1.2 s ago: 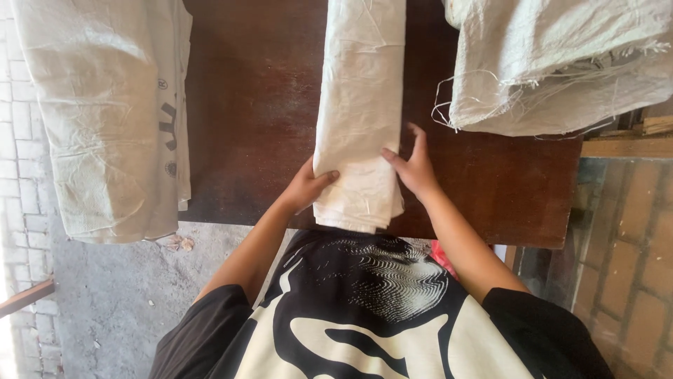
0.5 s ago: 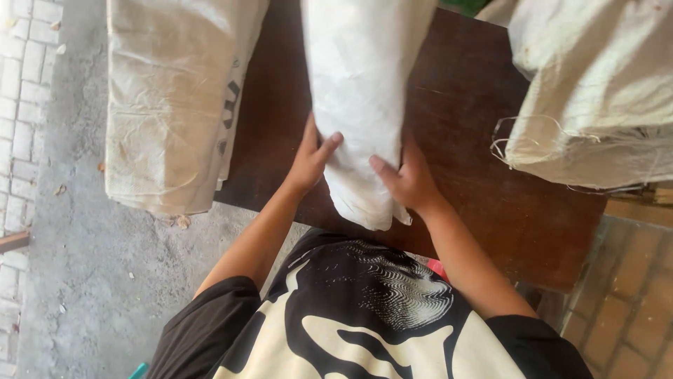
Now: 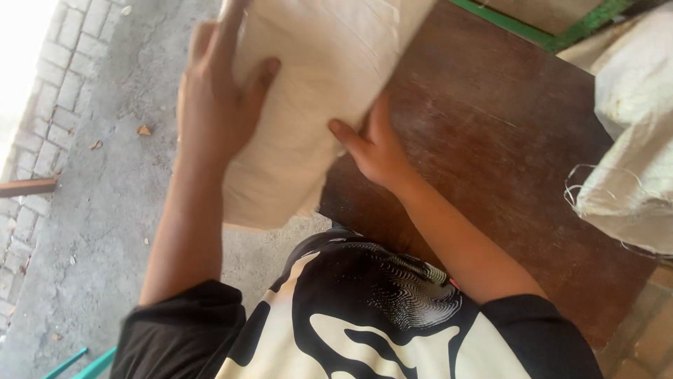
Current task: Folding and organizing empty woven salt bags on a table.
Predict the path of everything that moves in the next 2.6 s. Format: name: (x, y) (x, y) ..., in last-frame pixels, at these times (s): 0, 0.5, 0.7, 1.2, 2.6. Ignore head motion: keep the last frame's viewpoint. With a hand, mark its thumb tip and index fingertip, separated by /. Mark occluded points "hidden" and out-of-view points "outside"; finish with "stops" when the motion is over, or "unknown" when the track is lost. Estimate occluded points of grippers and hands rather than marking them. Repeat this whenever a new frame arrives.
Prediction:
folded white woven bag: (307, 89) (268, 75) (272, 78) (282, 74) (282, 74)
left hand: (275, 68)/(241, 1) (277, 94)/(245, 29) (298, 106)/(285, 31) (306, 120)/(295, 54) (321, 103)/(311, 42)
right hand: (334, 127)/(364, 74) (295, 136)/(307, 96) (298, 122)/(314, 73) (319, 118)/(306, 56) (426, 207)/(426, 196)

